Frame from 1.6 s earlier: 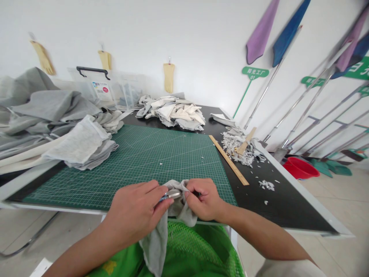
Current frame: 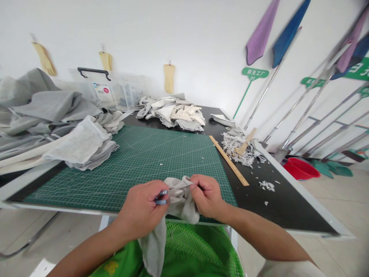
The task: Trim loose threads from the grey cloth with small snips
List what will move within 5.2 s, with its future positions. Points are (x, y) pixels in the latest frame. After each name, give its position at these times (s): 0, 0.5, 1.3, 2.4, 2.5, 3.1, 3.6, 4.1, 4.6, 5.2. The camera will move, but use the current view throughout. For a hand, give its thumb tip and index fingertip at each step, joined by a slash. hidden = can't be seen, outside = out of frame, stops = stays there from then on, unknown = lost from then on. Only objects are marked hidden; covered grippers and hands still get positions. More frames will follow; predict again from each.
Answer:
grey cloth piece: (175, 203) (177, 205) (176, 207) (173, 200) (174, 201) (176, 205) (176, 212) (177, 216) (176, 210) (177, 208)
small blue-handled snips: (163, 198) (166, 202) (166, 198) (167, 190) (167, 190) (165, 197) (165, 193) (164, 196) (167, 197) (162, 197)
left hand: (165, 197)/(166, 199) (163, 202)/(163, 205) (172, 201)/(162, 200) (175, 188)/(173, 197) (174, 189)/(172, 199) (175, 194)/(170, 206) (177, 194)/(171, 205) (177, 197)/(172, 208) (180, 194)/(171, 205) (173, 191)/(168, 205)
right hand: (192, 187)/(195, 196) (193, 183)/(195, 194) (188, 187)/(193, 198) (186, 187)/(187, 196) (186, 186)/(187, 196) (181, 197)/(189, 201) (184, 202)/(192, 204) (188, 202)/(194, 206) (183, 202)/(194, 204) (186, 199)/(194, 200)

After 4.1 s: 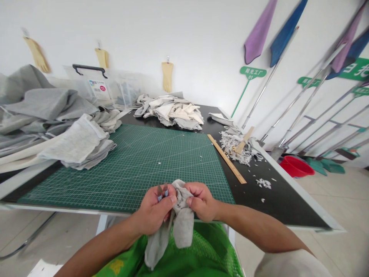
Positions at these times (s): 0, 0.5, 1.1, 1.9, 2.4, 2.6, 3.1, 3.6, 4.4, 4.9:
grey cloth piece: (175, 214) (175, 208) (175, 206) (174, 206) (174, 207) (173, 206) (173, 209) stops
small blue-handled snips: (162, 194) (166, 195) (160, 196) (159, 191) (157, 195) (157, 202) (159, 202) (163, 201) (163, 205) (164, 205)
left hand: (176, 196)/(170, 206) (178, 192)/(170, 203) (172, 190)/(166, 203) (170, 187)/(164, 198) (162, 200)/(163, 191) (158, 207)/(163, 194) (158, 205)/(160, 198) (159, 205)/(161, 198) (157, 210)/(160, 203) (159, 208)/(161, 202)
right hand: (187, 200)/(193, 204) (182, 200)/(192, 202) (184, 197)/(192, 198) (183, 195)/(182, 195) (183, 193)/(183, 196) (182, 195)/(183, 197) (182, 201)/(183, 203) (180, 202)/(184, 205) stops

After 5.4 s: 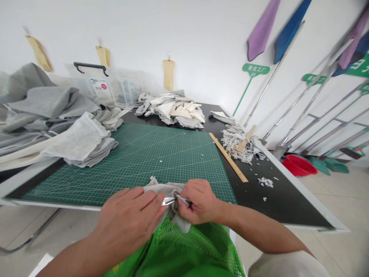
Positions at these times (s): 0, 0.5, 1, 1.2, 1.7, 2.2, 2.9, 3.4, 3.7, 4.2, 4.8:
grey cloth piece: (174, 209) (177, 206) (176, 207) (175, 207) (175, 204) (177, 211) (177, 203) (185, 206) (174, 210) (168, 218) (171, 198)
small blue-handled snips: (166, 202) (160, 193) (160, 192) (153, 192) (155, 192) (160, 193) (154, 193) (162, 203) (151, 187) (160, 179) (141, 168)
left hand: (161, 206)/(163, 200) (170, 197)/(164, 198) (170, 192)/(166, 202) (163, 189)/(160, 198) (164, 190)/(160, 200) (166, 191)/(165, 192) (165, 188)/(164, 195) (171, 205)/(169, 211) (164, 190)/(160, 198) (171, 184)/(170, 191) (152, 168)/(162, 172)
right hand: (181, 201)/(185, 204) (186, 193)/(186, 197) (186, 194)/(186, 198) (187, 195)/(188, 199) (187, 192)/(185, 190) (190, 204)/(182, 203) (189, 192)/(190, 196) (190, 175)/(189, 180) (191, 166)/(190, 173) (186, 198)/(178, 192) (196, 163)/(194, 172)

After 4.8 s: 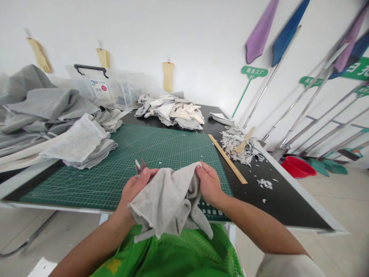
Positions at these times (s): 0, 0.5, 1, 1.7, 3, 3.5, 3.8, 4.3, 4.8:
grey cloth piece: (170, 200) (179, 201) (178, 197) (182, 193) (178, 190) (177, 193) (174, 194) (178, 191) (179, 190)
small blue-handled snips: (140, 170) (147, 197) (145, 183) (165, 199) (169, 200) (157, 203) (151, 196) (152, 196) (154, 208)
left hand: (151, 170)/(161, 173) (164, 198)/(163, 188) (154, 183)/(156, 184) (176, 207)/(169, 187) (175, 202)/(168, 201) (163, 200)/(150, 209) (163, 195)/(147, 205) (165, 200)/(160, 201) (158, 205)/(163, 205)
right hand: (195, 165)/(193, 174) (192, 159)/(192, 169) (190, 153)/(190, 164) (190, 151)/(188, 163) (188, 150)/(185, 160) (189, 148)/(190, 160) (189, 149)/(190, 160) (192, 148)/(191, 157) (195, 146)/(194, 154)

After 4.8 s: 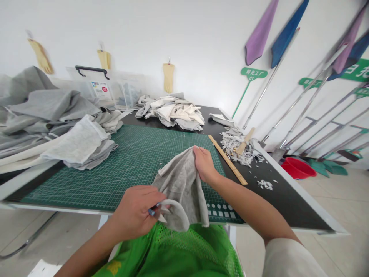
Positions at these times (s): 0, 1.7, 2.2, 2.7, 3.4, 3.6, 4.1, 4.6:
grey cloth piece: (180, 191) (163, 188) (168, 191) (165, 174) (165, 175) (166, 182) (170, 182) (174, 184)
small blue-handled snips: (156, 209) (131, 172) (147, 184) (135, 176) (142, 175) (145, 178) (147, 182) (162, 191)
left hand: (159, 206)/(164, 206) (142, 169)/(143, 170) (157, 177)/(157, 181) (146, 170)/(145, 171) (151, 172)/(151, 171) (153, 174)/(153, 172) (155, 176)/(146, 167) (165, 190)/(169, 189)
right hand: (195, 147)/(194, 155) (201, 147)/(193, 154) (170, 183)/(170, 181) (184, 169)/(183, 172) (178, 177)/(177, 176) (181, 177)/(181, 173) (179, 174)/(179, 174) (178, 176)/(176, 177)

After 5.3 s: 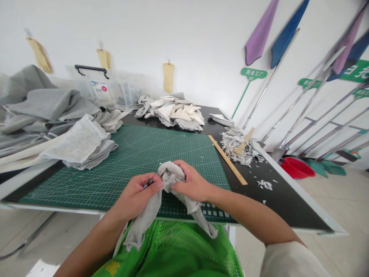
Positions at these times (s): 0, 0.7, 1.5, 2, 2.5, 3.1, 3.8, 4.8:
grey cloth piece: (169, 183) (167, 177) (177, 196) (172, 196) (167, 198) (168, 199) (172, 200) (173, 208)
small blue-handled snips: (149, 183) (148, 180) (162, 192) (154, 189) (150, 183) (152, 182) (154, 187) hidden
left hand: (162, 183)/(159, 190) (159, 178)/(159, 186) (168, 190)/(167, 182) (163, 189)/(163, 196) (160, 189)/(157, 192) (163, 185)/(161, 189) (170, 188)/(168, 186) (170, 191)/(170, 199)
right hand: (173, 186)/(168, 171) (175, 180)/(176, 181) (176, 177)/(177, 177) (175, 180)/(174, 181) (176, 189)/(175, 187) (172, 189)/(176, 191) (171, 187)/(175, 187) (174, 193)/(175, 194)

